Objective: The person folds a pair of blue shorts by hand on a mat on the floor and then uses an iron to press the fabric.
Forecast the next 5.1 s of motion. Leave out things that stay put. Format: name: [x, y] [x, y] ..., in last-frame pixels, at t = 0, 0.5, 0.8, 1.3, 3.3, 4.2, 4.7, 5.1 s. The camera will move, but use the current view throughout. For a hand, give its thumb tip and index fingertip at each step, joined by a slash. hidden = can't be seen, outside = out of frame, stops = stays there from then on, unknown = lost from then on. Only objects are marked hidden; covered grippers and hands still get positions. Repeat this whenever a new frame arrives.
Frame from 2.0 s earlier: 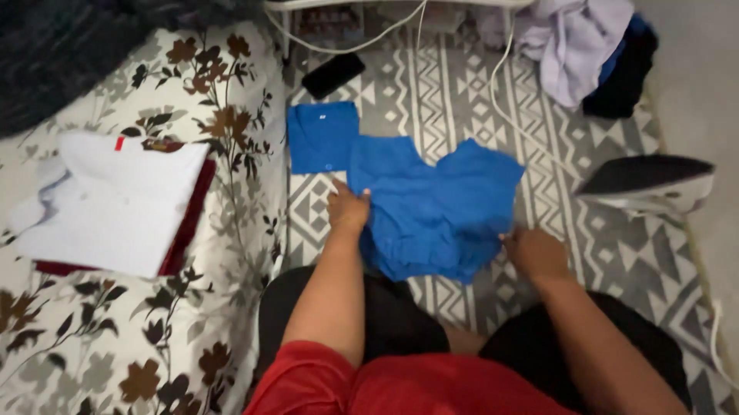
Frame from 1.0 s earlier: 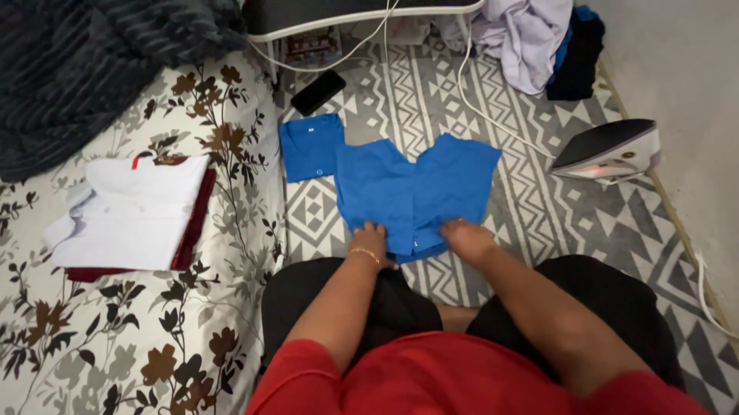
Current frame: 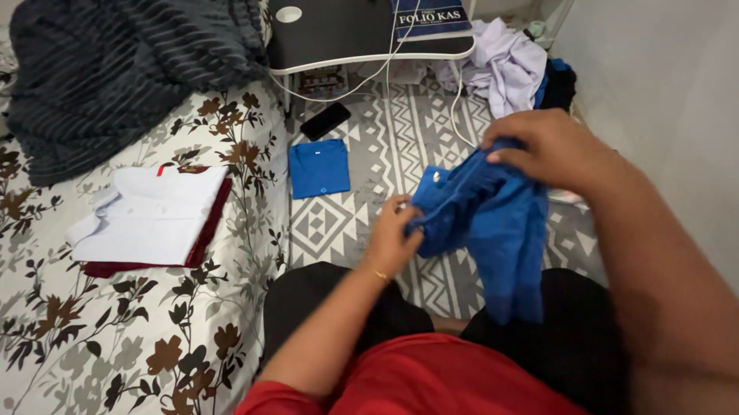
blue shorts with elastic waistband: [487, 219] [482, 153] [512, 109] [473, 149] [430, 209] [422, 201] [426, 196] [426, 193]
blue garment with white trim: hidden hidden hidden hidden [500, 150] [528, 78] stops
left hand: [418, 230]/[416, 213] [416, 119]/[421, 94] [416, 65]/[431, 32] [404, 43]/[433, 7] [384, 224]/[380, 233] [385, 229]/[390, 233] [395, 234]/[388, 233] [393, 228]/[392, 231]
right hand: [491, 159]/[486, 143] [610, 72]/[614, 54] [640, 18]/[633, 15] [572, 93]/[579, 57] [514, 108]/[526, 95] [396, 228]/[392, 218] [399, 215]/[399, 211] [400, 216]/[399, 211]

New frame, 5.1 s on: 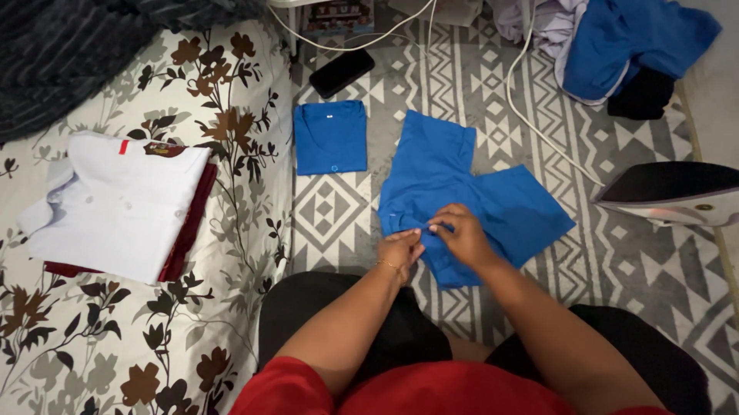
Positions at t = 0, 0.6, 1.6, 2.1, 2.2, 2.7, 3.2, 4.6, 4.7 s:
blue shorts with elastic waistband: [468, 198] [470, 202] [467, 206] [463, 190] [486, 194] [526, 255] [514, 198] [484, 206] [486, 208]
left hand: [418, 232]/[417, 233] [418, 228]/[419, 230] [419, 230]/[419, 233] [451, 256]/[439, 237] [440, 234]/[429, 224] [471, 181]/[475, 156] [408, 189]/[420, 181] [436, 249]/[435, 222] [433, 251]/[433, 223]
right hand: [432, 228]/[431, 222] [432, 234]/[430, 229] [426, 252]/[416, 237] [501, 181]/[506, 175] [547, 170]/[551, 165] [605, 203]/[614, 175] [474, 302]/[458, 278] [558, 207]/[564, 209] [573, 201]/[572, 200]

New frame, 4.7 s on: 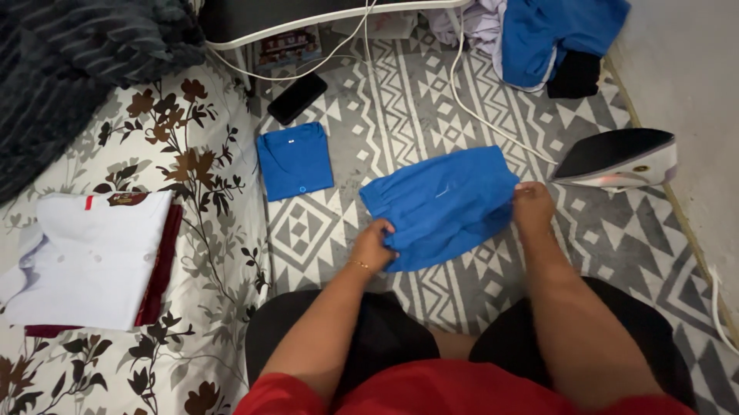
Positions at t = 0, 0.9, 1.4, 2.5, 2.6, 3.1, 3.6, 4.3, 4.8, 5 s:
left hand: [397, 257]/[392, 231] [399, 258]/[388, 254] [397, 260]/[377, 243] [391, 258]/[380, 258] [390, 258]/[376, 256] [405, 274]/[398, 251] [396, 261]/[400, 251] [408, 242]/[400, 240] [373, 195]/[354, 194] [378, 200]/[366, 195]
right hand: [520, 188]/[519, 187] [400, 263]/[382, 250] [495, 211]/[506, 197] [505, 222]/[517, 219] [504, 222]/[516, 213] [429, 271]/[425, 255] [446, 240]/[439, 235] [491, 204]/[503, 198] [488, 190]/[497, 186] [483, 187]/[500, 173]

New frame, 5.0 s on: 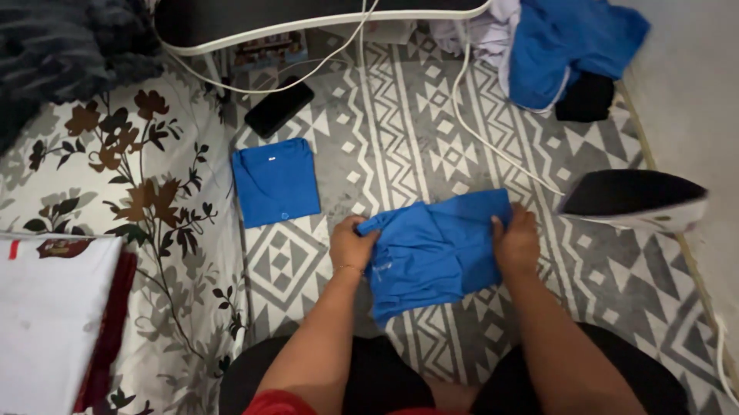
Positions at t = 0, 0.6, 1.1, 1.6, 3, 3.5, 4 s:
blue shorts with elastic waistband: [436, 250] [428, 249] [432, 242] [433, 246] [455, 248] [443, 251] [433, 250]
white and lilac clothes iron: [635, 201] [635, 201] [635, 201] [635, 201] [641, 198] [556, 229] [487, 274]
left hand: [377, 230]/[364, 223] [370, 226]/[364, 221] [426, 254]/[422, 216] [421, 275]/[423, 231] [423, 367]/[419, 295] [406, 310]/[400, 295] [396, 279]/[392, 278]
right hand: [495, 220]/[515, 206] [495, 201]/[498, 183] [447, 227]/[441, 218] [473, 217]/[489, 190] [640, 234]/[670, 220] [575, 232]/[582, 221] [498, 285]/[492, 265]

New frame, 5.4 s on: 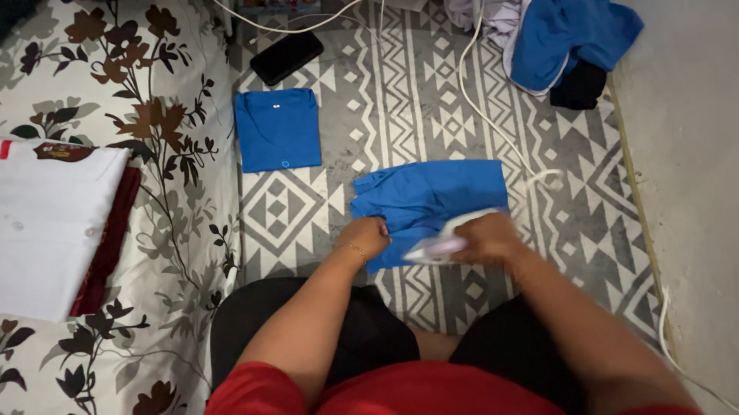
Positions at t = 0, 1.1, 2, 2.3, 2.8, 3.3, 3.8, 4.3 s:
white and lilac clothes iron: [453, 239] [436, 244] [462, 236] [507, 223] [461, 209] [461, 190] [489, 186] [465, 181]
left hand: [388, 240]/[383, 238] [384, 240]/[380, 234] [385, 241]/[380, 235] [386, 242]/[380, 235] [390, 249]/[384, 239] [392, 257]/[388, 250] [401, 249]/[389, 242] [401, 189]/[393, 154]
right hand: [455, 260]/[460, 243] [434, 273]/[440, 245] [460, 249]/[474, 232] [508, 227]/[524, 211] [463, 198]/[485, 199] [465, 178]/[487, 182] [488, 172]/[512, 180] [466, 189]/[488, 178]

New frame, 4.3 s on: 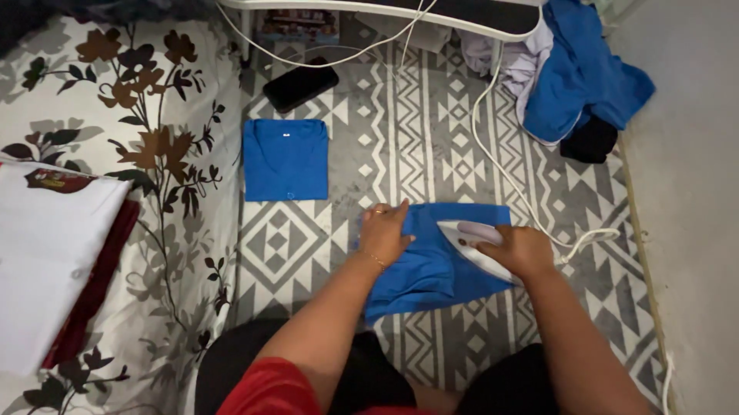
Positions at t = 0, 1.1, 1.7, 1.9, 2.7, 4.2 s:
white and lilac clothes iron: [483, 247] [479, 238] [423, 219] [457, 225] [463, 223] [429, 222]
left hand: [411, 239]/[406, 203] [391, 238]/[394, 240] [412, 274]/[407, 249] [415, 277]/[410, 244] [393, 207]/[385, 213] [373, 201]/[377, 201]
right hand: [478, 247]/[500, 237] [474, 244]/[490, 229] [412, 224]/[432, 212] [446, 229]/[470, 217] [448, 217]/[473, 213] [418, 228]/[437, 218]

